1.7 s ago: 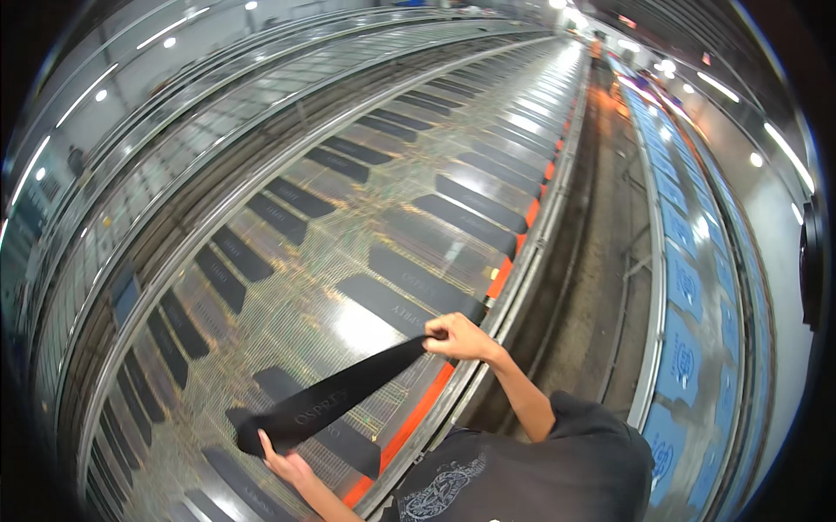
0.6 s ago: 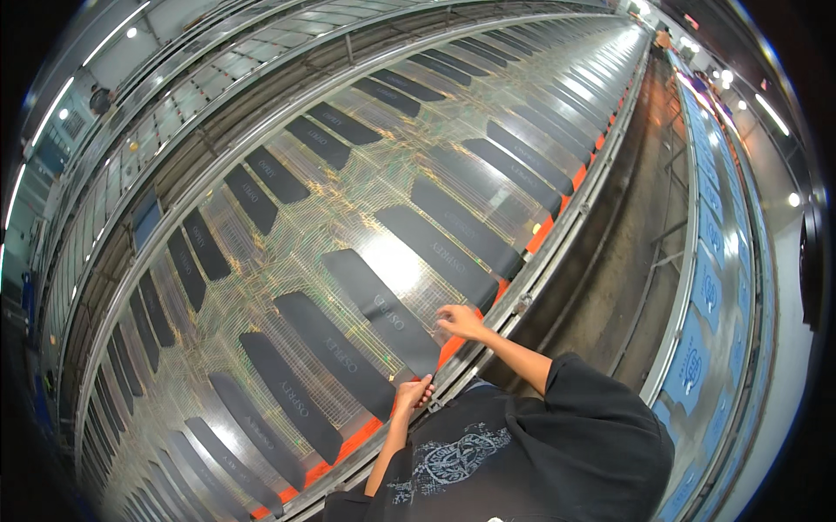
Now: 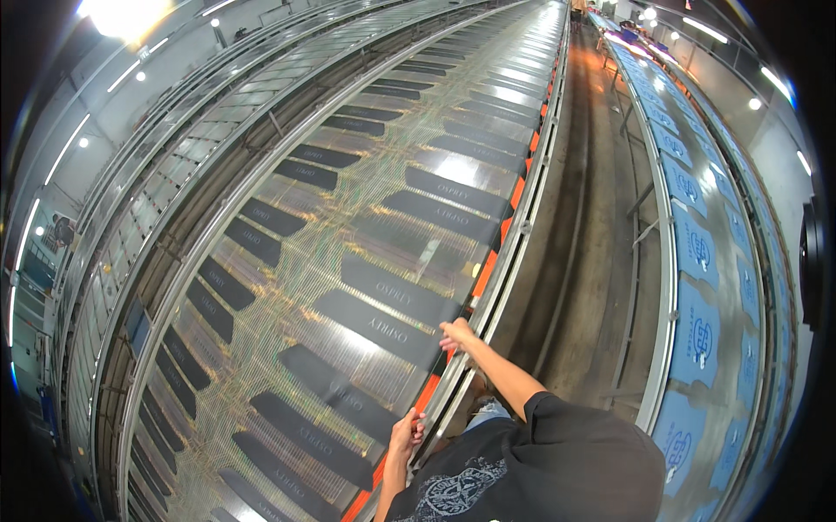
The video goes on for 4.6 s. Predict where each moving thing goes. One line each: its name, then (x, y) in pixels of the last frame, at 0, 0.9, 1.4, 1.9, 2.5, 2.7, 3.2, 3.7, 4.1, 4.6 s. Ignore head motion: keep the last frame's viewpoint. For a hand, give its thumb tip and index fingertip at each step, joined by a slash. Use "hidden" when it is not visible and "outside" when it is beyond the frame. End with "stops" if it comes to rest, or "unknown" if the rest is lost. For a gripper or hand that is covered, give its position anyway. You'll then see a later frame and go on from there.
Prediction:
black OSPREY fabric strip: (379, 329) (380, 324) (377, 314) (285, 248) (353, 319) (365, 325) stops
left hand: (414, 409)/(423, 416) (421, 365)/(418, 378) (411, 353)/(419, 361) (310, 343)/(291, 318) (289, 301)/(281, 298) (306, 319)/(291, 325) (402, 371)/(402, 369) (431, 345)/(432, 345) (443, 328)/(447, 334) (439, 349)/(439, 365)
right hand: (440, 325)/(447, 330) (435, 353)/(444, 359) (414, 341)/(427, 351) (351, 288)/(371, 311) (417, 353)/(434, 361) (418, 354)/(434, 362) (460, 286)/(480, 280) (463, 278)/(478, 263) (466, 292)/(465, 293) (473, 295)/(477, 304)

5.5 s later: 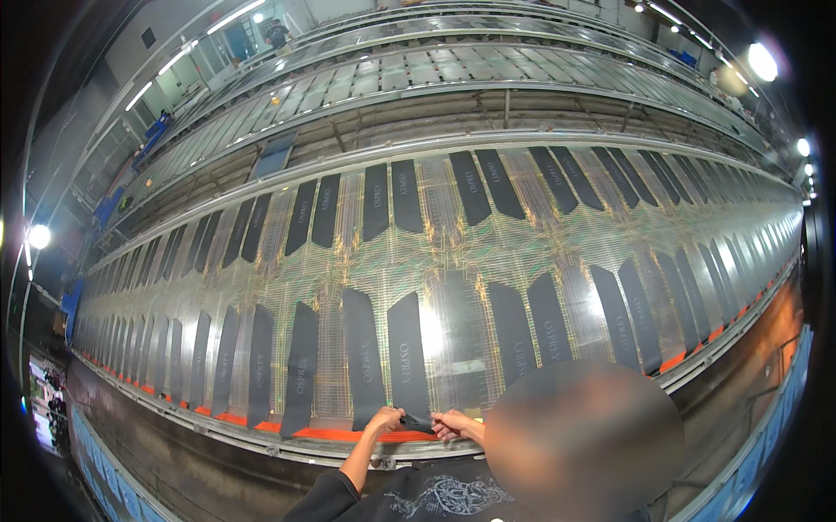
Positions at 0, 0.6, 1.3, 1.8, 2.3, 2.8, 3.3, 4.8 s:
black OSPREY fabric strip: (408, 355) (412, 352) (369, 213) (394, 392) (426, 349) (429, 352) stops
black OSPREY fabric strip: (513, 333) (513, 333) (513, 333) (513, 333) (513, 333) (513, 333) (513, 333) (531, 320)
left hand: (404, 412)/(401, 422) (403, 407)/(405, 415) (338, 359)/(362, 340) (347, 364)/(351, 347) (368, 411)/(364, 406) (427, 424)/(428, 429) (446, 429)/(440, 440) (492, 282)/(503, 275)
right hand: (431, 413)/(433, 425) (417, 417)/(421, 425) (380, 383)/(390, 400) (490, 439)/(489, 431) (478, 283)/(479, 281) (458, 310)/(468, 299) (535, 400)/(549, 400) (566, 373)/(559, 387)

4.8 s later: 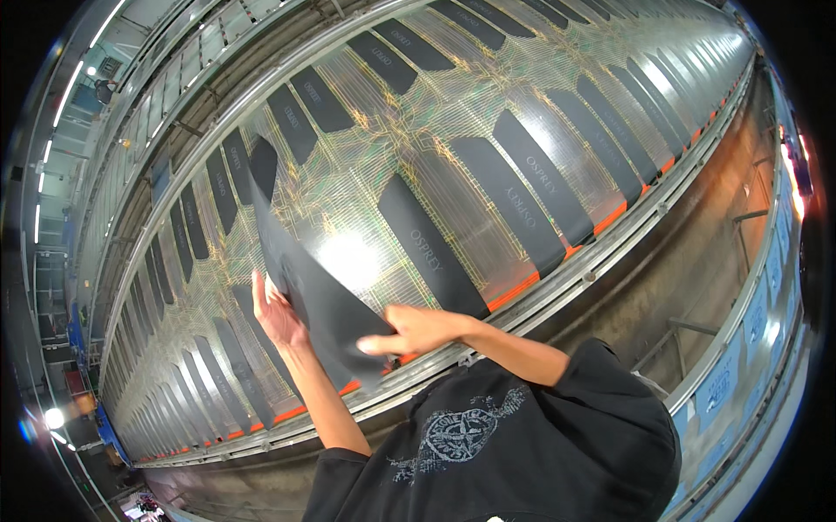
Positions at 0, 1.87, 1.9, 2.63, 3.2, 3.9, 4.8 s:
black OSPREY fabric strip: (313, 294) (360, 283) stops
black OSPREY fabric strip: (431, 248) (431, 248) (431, 248) (431, 248) (431, 248) (427, 248) (376, 242)
left hand: (254, 277)/(279, 250) (421, 331)/(423, 326) (422, 331)/(425, 327) (422, 335)/(425, 332) (421, 338)/(423, 334) (424, 335)/(428, 333) (358, 265)/(369, 281)
right hand: (366, 349)/(391, 348) (490, 308)/(489, 305) (490, 308)/(490, 305) (502, 293)/(503, 294) (498, 301)/(519, 289) (475, 304)/(478, 313) (388, 273)/(385, 284)

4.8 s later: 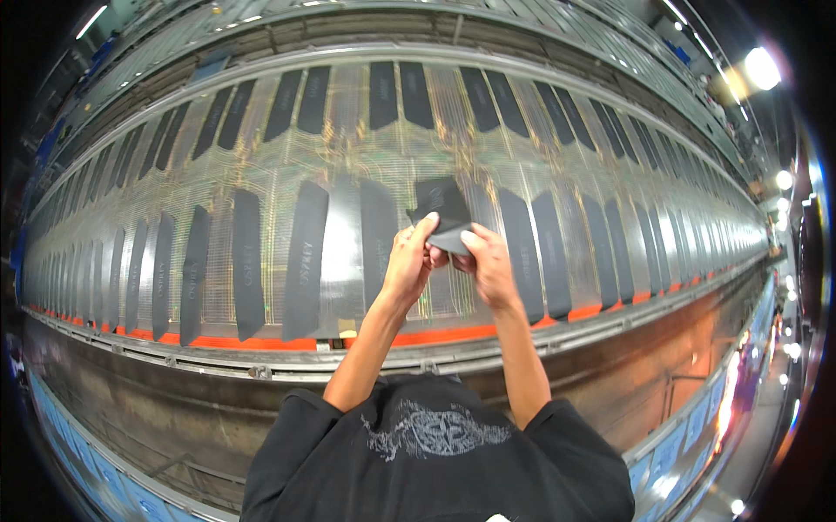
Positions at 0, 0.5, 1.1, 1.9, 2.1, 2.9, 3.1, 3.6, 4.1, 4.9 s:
black OSPREY fabric strip: (441, 215) (406, 271) (469, 283) (442, 264) stops
black OSPREY fabric strip: (520, 254) (520, 254) (520, 254) (520, 254) (520, 254) (520, 254) (520, 254) (520, 258) (560, 224) (514, 236)
left hand: (434, 219)/(436, 236) (357, 197)/(360, 200) (412, 340)/(410, 337) (433, 345)/(432, 357) (431, 345)/(432, 358) (512, 336)/(512, 343) (515, 331)/(514, 338) (503, 320)/(501, 329) (552, 241)/(551, 249) (499, 295)/(498, 304)
right hand: (464, 235)/(455, 243) (490, 360)/(499, 356) (521, 201)/(524, 200) (490, 316)/(495, 310) (508, 328)/(515, 324) (538, 322)/(542, 319) (537, 322)/(539, 317) (534, 320)/(537, 322) (566, 236)/(562, 251) (515, 290)/(514, 292)

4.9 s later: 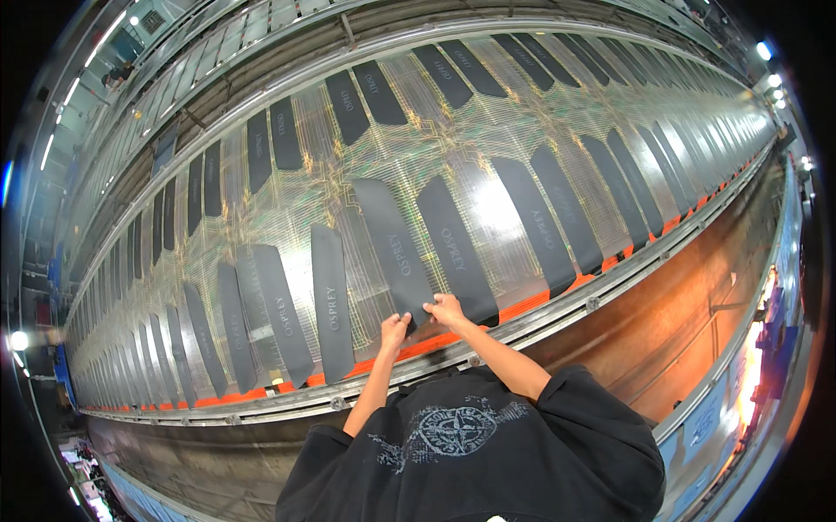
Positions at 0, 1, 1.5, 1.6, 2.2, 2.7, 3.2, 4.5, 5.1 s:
black OSPREY fabric strip: (456, 251) (456, 251) (459, 249) (460, 250) (461, 212) (463, 218) (378, 183) (484, 242) (503, 247)
left hand: (409, 312)/(410, 323) (440, 342)/(433, 344) (436, 339)/(434, 346) (441, 335)/(442, 345) (438, 241)/(443, 250) (434, 234)/(448, 239) (332, 251)/(333, 213) (498, 317)/(499, 325) (497, 317)/(505, 328)
right hand: (425, 304)/(428, 304) (503, 304)/(500, 308) (482, 308)/(483, 316) (482, 308)/(482, 317) (468, 236)/(466, 250) (482, 264)/(489, 280) (493, 269)/(512, 263) (545, 258)/(545, 253) (567, 270)/(577, 268)

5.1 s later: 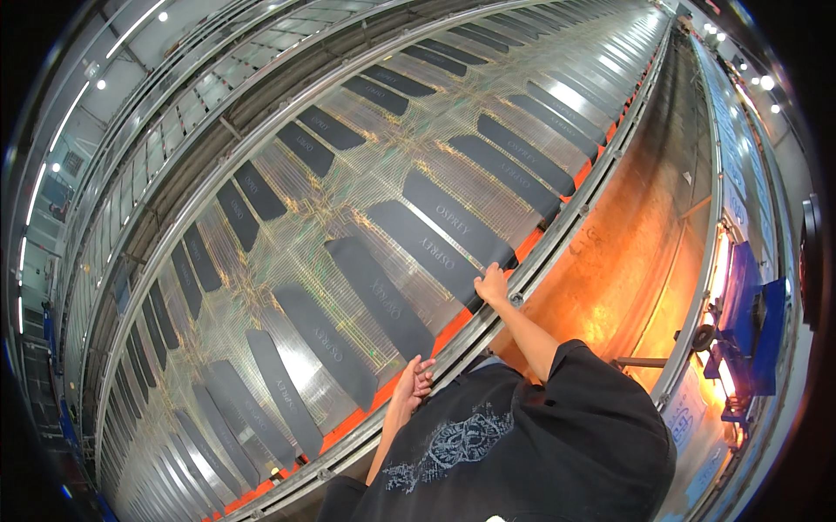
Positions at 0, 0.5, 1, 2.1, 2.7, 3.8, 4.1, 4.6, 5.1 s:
black OSPREY fabric strip: (428, 253) (428, 253) (428, 253) (425, 249) (406, 191) (420, 248) stops
left hand: (418, 357)/(433, 363) (447, 320)/(456, 325) (458, 313)/(448, 321) (459, 298)/(463, 307) (369, 194)/(376, 194) (371, 233)/(332, 236) (429, 292)/(408, 292) (475, 286)/(476, 286) (497, 282)/(498, 284)
right hand: (480, 279)/(491, 272) (485, 287)/(482, 283) (484, 293)/(488, 292) (470, 286)/(482, 288) (411, 158)/(420, 188) (468, 293)/(480, 302) (498, 258)/(504, 265) (511, 254)/(515, 252) (507, 258)/(512, 256)

